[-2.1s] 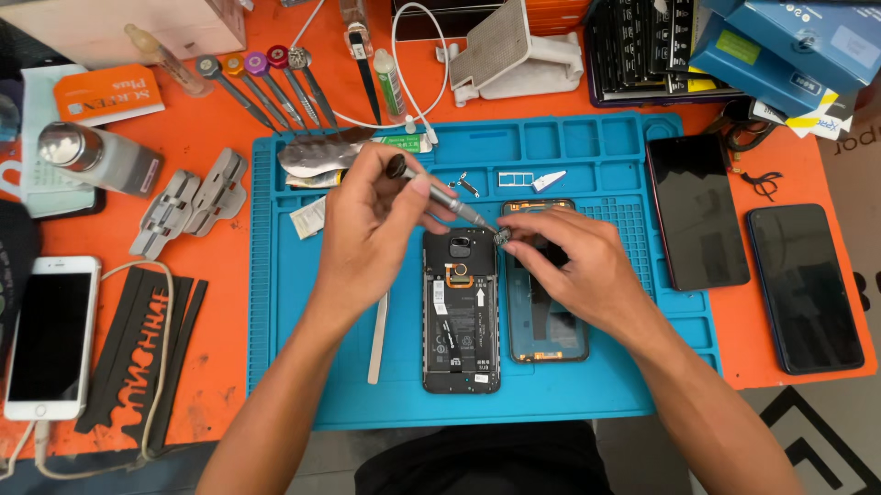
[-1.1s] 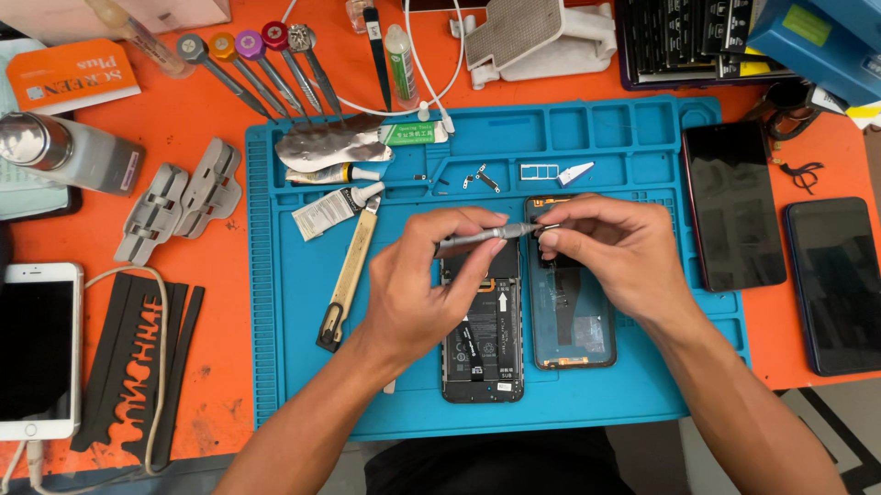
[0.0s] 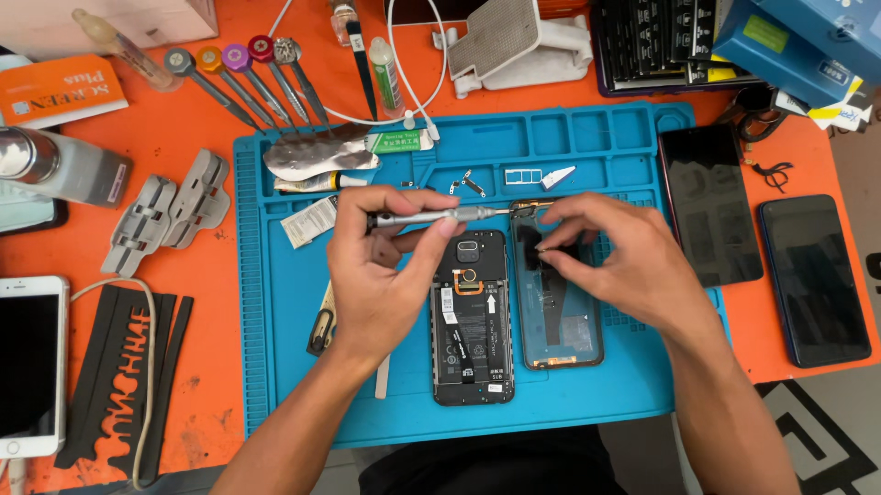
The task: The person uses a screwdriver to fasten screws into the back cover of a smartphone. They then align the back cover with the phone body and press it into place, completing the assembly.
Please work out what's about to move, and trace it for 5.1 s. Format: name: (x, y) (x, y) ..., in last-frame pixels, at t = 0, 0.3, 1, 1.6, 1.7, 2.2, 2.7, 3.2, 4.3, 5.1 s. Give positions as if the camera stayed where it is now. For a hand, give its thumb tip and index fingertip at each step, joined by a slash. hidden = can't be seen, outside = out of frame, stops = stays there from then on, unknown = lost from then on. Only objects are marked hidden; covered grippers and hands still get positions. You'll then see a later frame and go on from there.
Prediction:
silver precision screwdriver with black cap: (440, 216) (443, 216) (474, 235) (472, 227) (471, 227) (474, 227) (463, 219) (448, 213) (444, 216) (451, 219)
small square metal phone component: (524, 212) (524, 220) (552, 231) (559, 231) (558, 230) (560, 230) (544, 225) (537, 232) (526, 225) (525, 233)
left hand: (446, 220)/(409, 213) (451, 221)/(418, 207) (481, 241)/(455, 236) (478, 234)/(443, 225) (475, 233)/(440, 224) (481, 233)/(443, 225) (468, 224)/(429, 214) (457, 217)/(415, 207) (450, 219)/(415, 203) (454, 220)/(426, 204)
right hand: (553, 261)/(542, 224) (537, 278)/(525, 251) (538, 244)/(538, 235) (542, 242)/(546, 230) (543, 242)/(544, 230) (548, 237)/(547, 226) (539, 240)/(544, 234) (539, 234)/(540, 230) (543, 227)/(538, 221) (543, 237)/(530, 234)

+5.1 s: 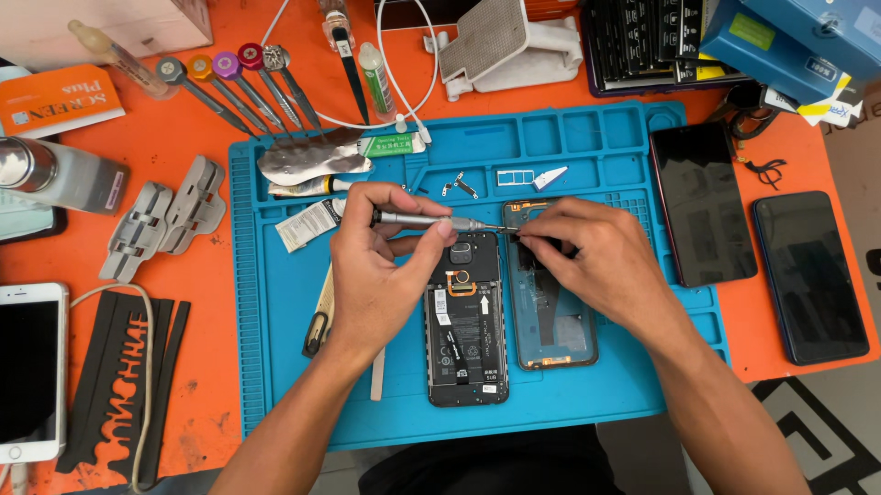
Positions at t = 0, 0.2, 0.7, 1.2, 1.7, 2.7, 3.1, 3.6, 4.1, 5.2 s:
silver precision screwdriver with black cap: (439, 223) (438, 222) (441, 224) (441, 222) (426, 218) (407, 213) (413, 217) (434, 226) stops
small square metal phone component: (515, 235) (517, 234) (518, 234) (513, 235) (507, 232) (493, 219) (498, 225) (511, 235) stops
left hand: (442, 224)/(414, 208) (442, 223)/(414, 207) (445, 226)/(417, 207) (446, 225)/(418, 202) (435, 218)/(399, 193) (417, 210)/(378, 191) (424, 215)/(386, 195) (445, 228)/(413, 206) stops
right hand: (533, 239)/(520, 236) (534, 238)/(523, 233) (535, 239)/(524, 231) (525, 243)/(527, 240) (524, 245)/(517, 227) (526, 232)/(522, 219) (525, 240)/(528, 229) (516, 253)/(526, 224) (516, 245)/(519, 216) (521, 240)/(531, 209)

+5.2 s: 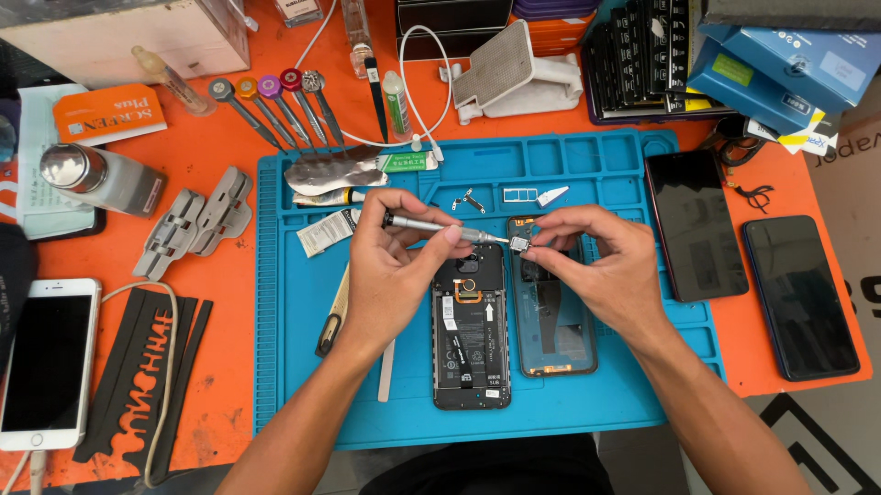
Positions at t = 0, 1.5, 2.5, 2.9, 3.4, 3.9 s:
silver precision screwdriver with black cap: (445, 231) (408, 233) hidden hidden hidden hidden
small square metal phone component: (519, 243) (447, 243) hidden hidden hidden hidden
left hand: (452, 231)/(424, 211) (421, 227)/(403, 200) (451, 254)/(472, 223) (465, 239)/(448, 246) (439, 251)/(460, 234) (450, 243)/(440, 229)
right hand: (526, 251)/(535, 222) (490, 299)/(478, 281) (514, 267)/(499, 248) (535, 279)/(534, 274) (519, 274)/(532, 276) (515, 272)/(525, 259)

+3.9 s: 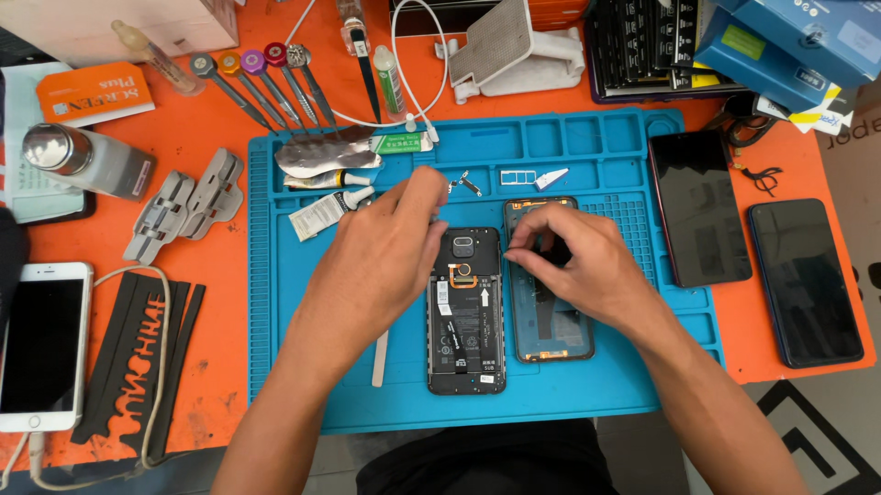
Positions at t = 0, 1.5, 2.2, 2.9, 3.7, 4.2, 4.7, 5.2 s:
small square metal phone component: hidden (519, 222) (526, 223) (518, 221) (512, 223) (507, 229) (506, 226) (496, 229)
left hand: (442, 228)/(431, 213) (458, 220)/(408, 204) (460, 218)/(418, 203) (458, 220)/(409, 203) (455, 220)/(409, 205) (454, 224)/(410, 206) (455, 222)/(408, 203) (444, 224)/(399, 196)
right hand: (510, 257)/(520, 244) (530, 232)/(552, 210) (529, 235)/(552, 214) (524, 232)/(549, 207) (520, 233)/(539, 200) (516, 236)/(531, 200) (515, 236)/(530, 201) (513, 238)/(516, 192)

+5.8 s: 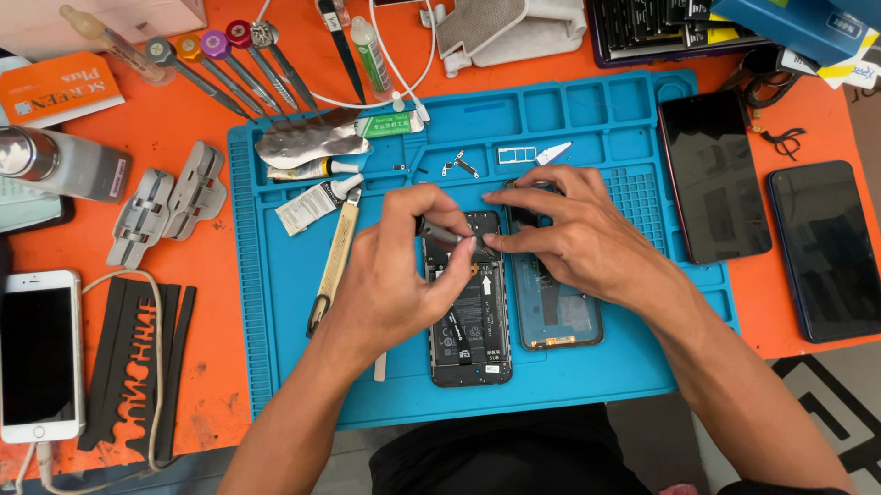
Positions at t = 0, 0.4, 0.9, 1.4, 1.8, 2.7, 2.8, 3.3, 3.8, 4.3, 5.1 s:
silver precision screwdriver with black cap: (446, 235) (460, 243) (450, 227) (438, 217) (438, 220) (436, 221) (436, 222) (436, 220) (430, 218) (436, 220) (443, 230)
left hand: (471, 246)/(449, 206) (482, 253)/(469, 218) (463, 230)/(438, 193) (451, 221)/(418, 183) (452, 223)/(420, 184) (459, 219)/(418, 182) (459, 220)/(418, 183) (460, 221)/(422, 184) (457, 217)/(415, 183) (462, 221)/(421, 186) (472, 238)/(438, 197)
right hand: (517, 242)/(488, 243) (515, 244)/(488, 241) (518, 243)/(487, 242) (519, 250)/(485, 243) (502, 257)/(487, 243) stops

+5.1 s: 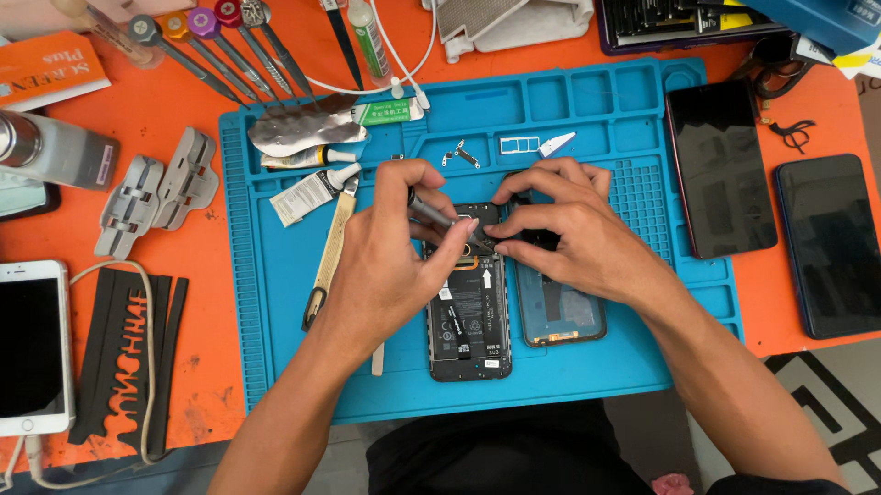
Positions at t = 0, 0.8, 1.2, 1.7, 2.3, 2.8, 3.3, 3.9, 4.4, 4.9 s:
silver precision screwdriver with black cap: (443, 221) (443, 218) (419, 203) (420, 198) (422, 198) (417, 200) (414, 200) (422, 204) (423, 206) (429, 211)
small square metal phone component: (487, 246) (486, 245) (476, 237) (495, 227) (503, 222) (506, 211) (506, 208) (507, 212) (508, 210) (504, 217)
left hand: (473, 231)/(438, 187) (472, 222)/(438, 183) (444, 199)/(396, 166) (450, 198)/(391, 167) (449, 197)/(387, 167) (449, 201)/(384, 176) (446, 201)/(380, 179) (453, 206)/(391, 184) (455, 209)/(393, 183) (457, 218)/(403, 192)
right hand: (496, 253)/(489, 241) (494, 260)/(491, 243) (501, 244)/(489, 230) (500, 236)/(500, 232) (506, 232)/(509, 232) (516, 225)/(514, 210) stops

